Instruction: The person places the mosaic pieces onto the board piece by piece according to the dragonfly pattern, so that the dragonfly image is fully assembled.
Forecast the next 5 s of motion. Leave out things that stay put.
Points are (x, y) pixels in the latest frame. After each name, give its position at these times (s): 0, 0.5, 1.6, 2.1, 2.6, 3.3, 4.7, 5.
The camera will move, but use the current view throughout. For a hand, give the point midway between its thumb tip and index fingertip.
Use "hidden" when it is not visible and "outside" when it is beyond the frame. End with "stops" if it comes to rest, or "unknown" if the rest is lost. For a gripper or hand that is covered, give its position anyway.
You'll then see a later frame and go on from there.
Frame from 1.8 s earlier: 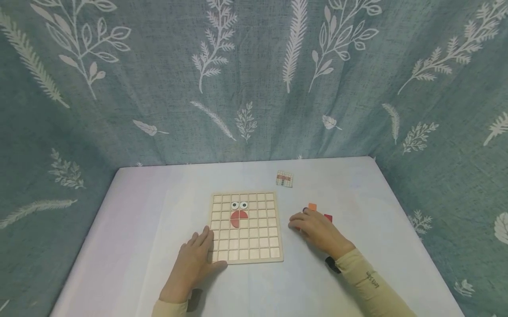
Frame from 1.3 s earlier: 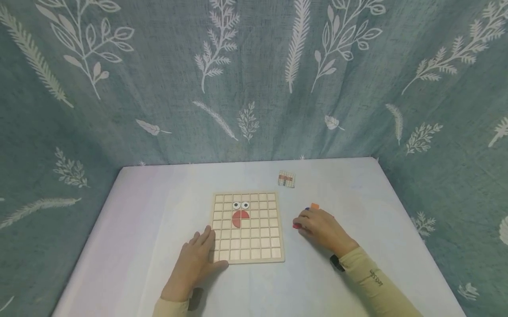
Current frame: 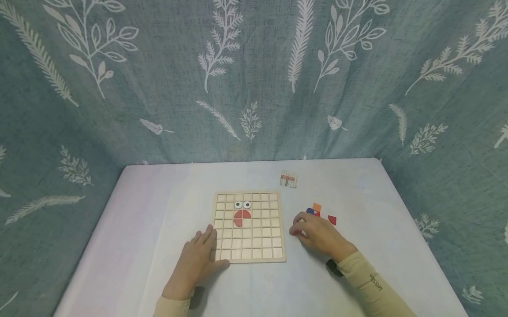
red quarter-circle tile: (295, 232) (295, 232) (276, 218) (256, 218) (247, 220) stops
right hand: (287, 233) (287, 232) (268, 218) (248, 218) (239, 221) (238, 223) (299, 212) (319, 222)

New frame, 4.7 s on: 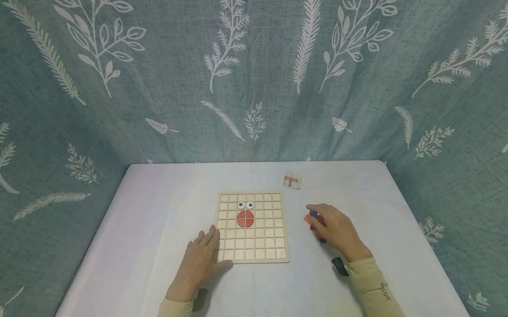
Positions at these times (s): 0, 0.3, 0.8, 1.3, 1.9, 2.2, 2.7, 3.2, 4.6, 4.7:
orange square tile: hidden hidden (331, 229) (331, 228) (323, 224) (307, 229) (285, 226) (266, 214) (259, 215) (259, 214)
right hand: (302, 213) (322, 224) (324, 229) (322, 228) (315, 225) (300, 227) (277, 226) (258, 214) (249, 214) (249, 214)

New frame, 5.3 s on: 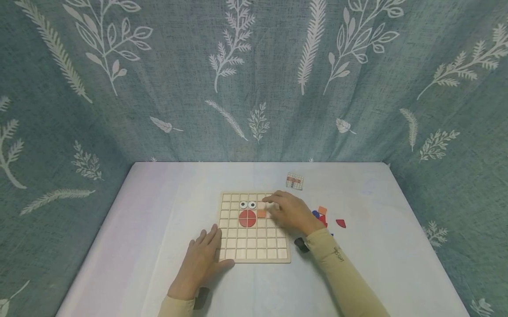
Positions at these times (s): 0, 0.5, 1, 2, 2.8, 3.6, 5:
orange square tile: (322, 210) hidden hidden (326, 212) (313, 211) (278, 218) (262, 223)
right hand: (260, 205) (294, 200) (309, 207) (318, 212) (304, 210) (270, 217) (253, 222)

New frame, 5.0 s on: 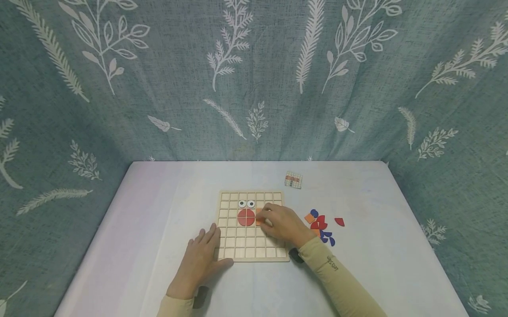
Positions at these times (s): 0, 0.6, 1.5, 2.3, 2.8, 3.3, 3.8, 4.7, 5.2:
orange square tile: (316, 232) (316, 232) (315, 233) (315, 243) (315, 243) (300, 238) (272, 221) (232, 209) (232, 213)
right hand: (252, 222) (272, 219) (308, 232) (306, 240) (307, 243) (293, 237) (266, 220) (224, 208) (225, 211)

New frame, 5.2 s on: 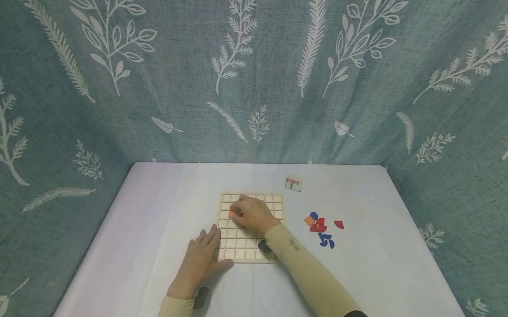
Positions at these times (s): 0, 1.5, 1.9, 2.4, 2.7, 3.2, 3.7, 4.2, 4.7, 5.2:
orange square tile: (310, 220) (310, 220) (310, 220) (309, 221) (308, 221) (304, 220) (285, 219) (253, 219) (236, 219) (232, 222)
right hand: (226, 212) (283, 214) (303, 216) (302, 220) (301, 220) (296, 219) (278, 219) (246, 218) (229, 218) (226, 221)

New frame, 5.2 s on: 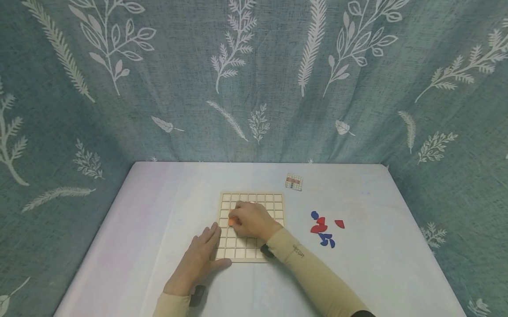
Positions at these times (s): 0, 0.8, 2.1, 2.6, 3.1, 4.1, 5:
red quarter-circle tile: (321, 220) (321, 220) hidden (322, 220) (321, 223) (316, 219) (276, 209)
right hand: (226, 220) (224, 221) (297, 208) (316, 220) (313, 223) (307, 219) (267, 208)

